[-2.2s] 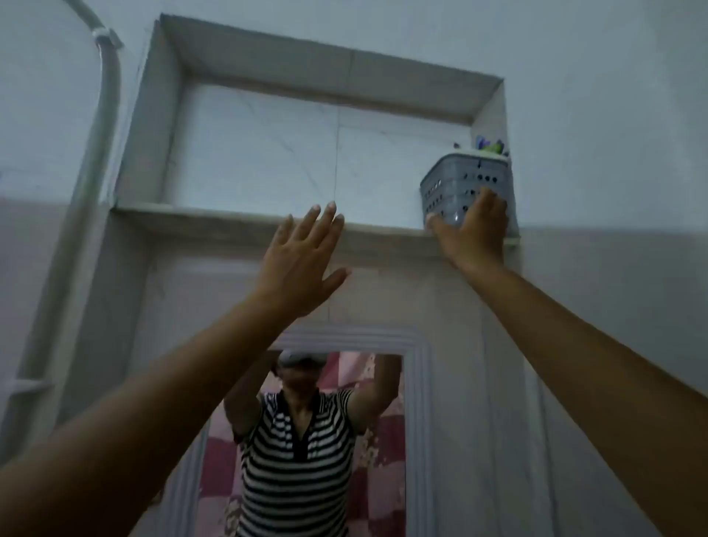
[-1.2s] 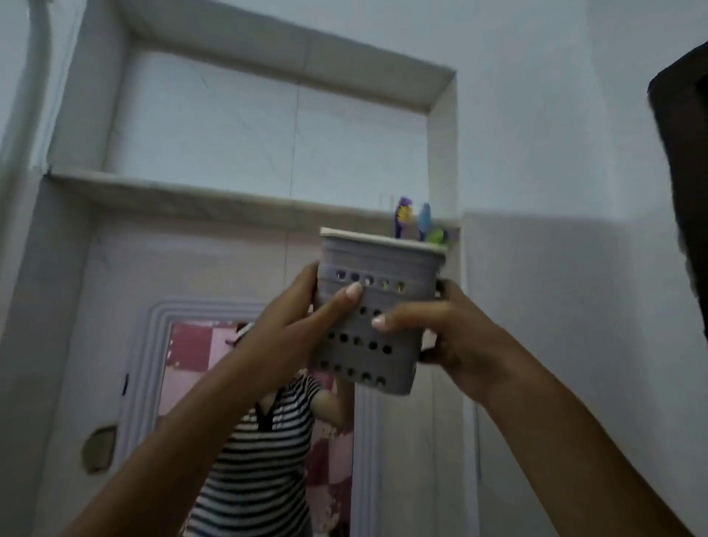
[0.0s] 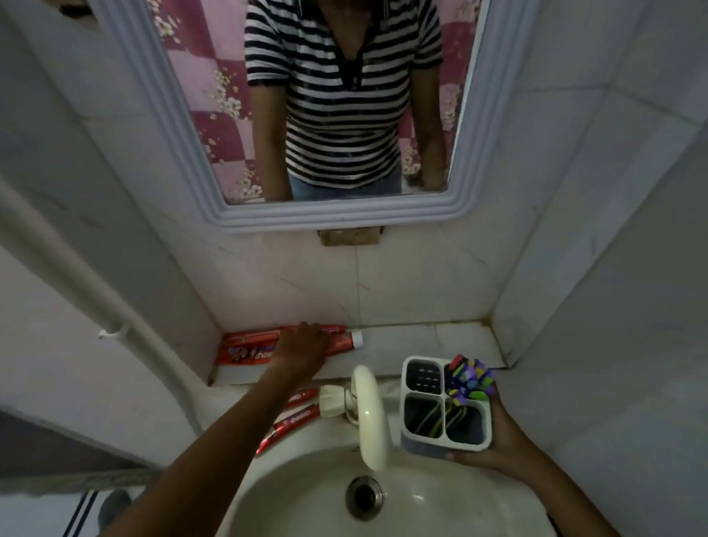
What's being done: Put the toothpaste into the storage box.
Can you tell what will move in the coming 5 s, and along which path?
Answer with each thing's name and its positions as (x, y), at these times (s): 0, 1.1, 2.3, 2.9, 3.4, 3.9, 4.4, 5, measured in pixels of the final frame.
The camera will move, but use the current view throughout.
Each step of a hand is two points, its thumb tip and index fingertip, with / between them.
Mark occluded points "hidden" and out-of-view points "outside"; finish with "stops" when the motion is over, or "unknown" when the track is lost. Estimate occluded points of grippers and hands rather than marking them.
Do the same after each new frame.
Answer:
red toothpaste tube with white cap: (334, 343) (421, 365) (420, 375) stops
slim red toothpaste tube: (252, 338) (252, 338) (252, 338) (256, 342) (369, 314) (417, 361) (427, 360) (429, 360)
wide red Closeup toothpaste tube: (250, 353) (250, 353) (250, 353) (250, 353) (250, 353) (250, 353) (264, 358) (335, 322)
left hand: (322, 351)/(325, 338) (420, 369)/(424, 341) (419, 364)/(421, 355) (260, 347)/(255, 336) (369, 319)/(376, 302) (409, 348)/(423, 351) (256, 365)/(262, 345) (324, 306)/(330, 298)
right hand: (451, 452)/(455, 384) (448, 450)/(472, 364) (442, 448)/(466, 359) (438, 448)/(458, 363) (440, 449)/(464, 365) (436, 446)/(465, 363) (436, 446)/(461, 367) (443, 450)/(461, 368)

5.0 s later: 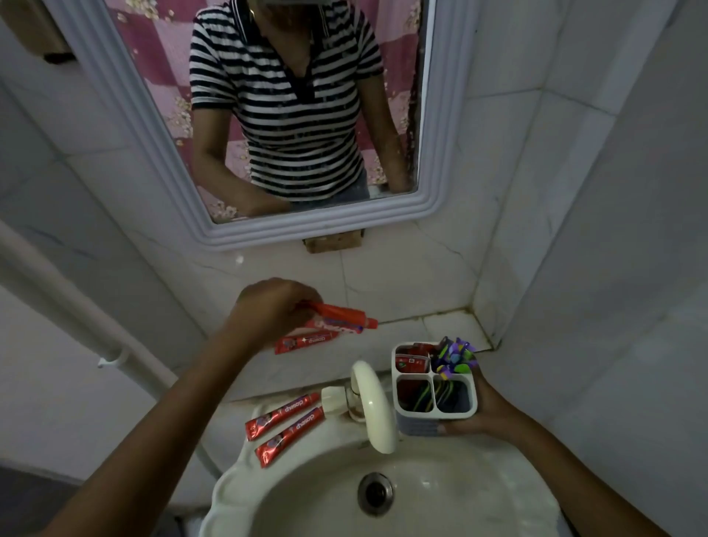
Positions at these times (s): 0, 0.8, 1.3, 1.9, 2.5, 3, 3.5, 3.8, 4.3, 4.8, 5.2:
wide red Closeup toothpaste tube: (333, 318) (413, 390) (409, 390) (415, 399) (414, 396) (412, 400) (416, 399) (417, 398) (413, 392) (419, 396) (423, 403)
small red Closeup toothpaste tube: (282, 415) (282, 415) (294, 397) (416, 371) (400, 376) (401, 374) (402, 376) (402, 377) (402, 377) (402, 377) (403, 370)
small red Closeup toothpaste tube: (290, 436) (290, 436) (290, 436) (290, 436) (290, 436) (295, 377) (445, 373) (460, 396) stops
small red toothpaste tube: (305, 340) (305, 340) (305, 340) (305, 340) (305, 340) (305, 340) (305, 340) (305, 340) (316, 348) (408, 306) (461, 388)
left hand: (319, 309)/(323, 300) (319, 328)/(324, 321) (293, 397)/(287, 391) (411, 361)/(420, 358) (299, 371)/(296, 366) (297, 374)/(295, 365) (444, 354)/(444, 342) (397, 320)/(401, 311) (304, 364)/(303, 348) (409, 302)/(402, 287) (459, 375)/(449, 366)

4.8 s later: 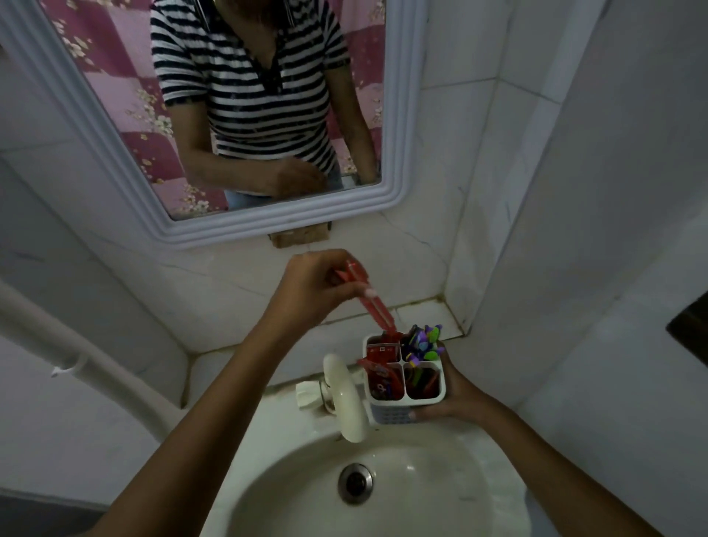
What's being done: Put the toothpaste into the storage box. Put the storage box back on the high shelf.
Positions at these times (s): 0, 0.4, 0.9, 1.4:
gray perforated storage box: (404, 380) (406, 391) (405, 376) (489, 63)
slim red toothpaste tube: (393, 334) (394, 331) (395, 327) outside
wide red Closeup toothpaste tube: (384, 384) (387, 390) (383, 368) outside
small red Closeup toothpaste tube: (375, 368) (376, 362) (377, 354) outside
small red Closeup toothpaste tube: (426, 386) (429, 390) (434, 397) outside
small red toothpaste tube: (367, 296) (428, 375) (429, 383) hidden
left hand: (374, 292)/(366, 278) (426, 362)/(418, 353) (371, 319)/(365, 315) outside
right hand: (412, 414)/(421, 335) (413, 413)/(425, 337) (405, 421)/(405, 347) (501, 26)/outside

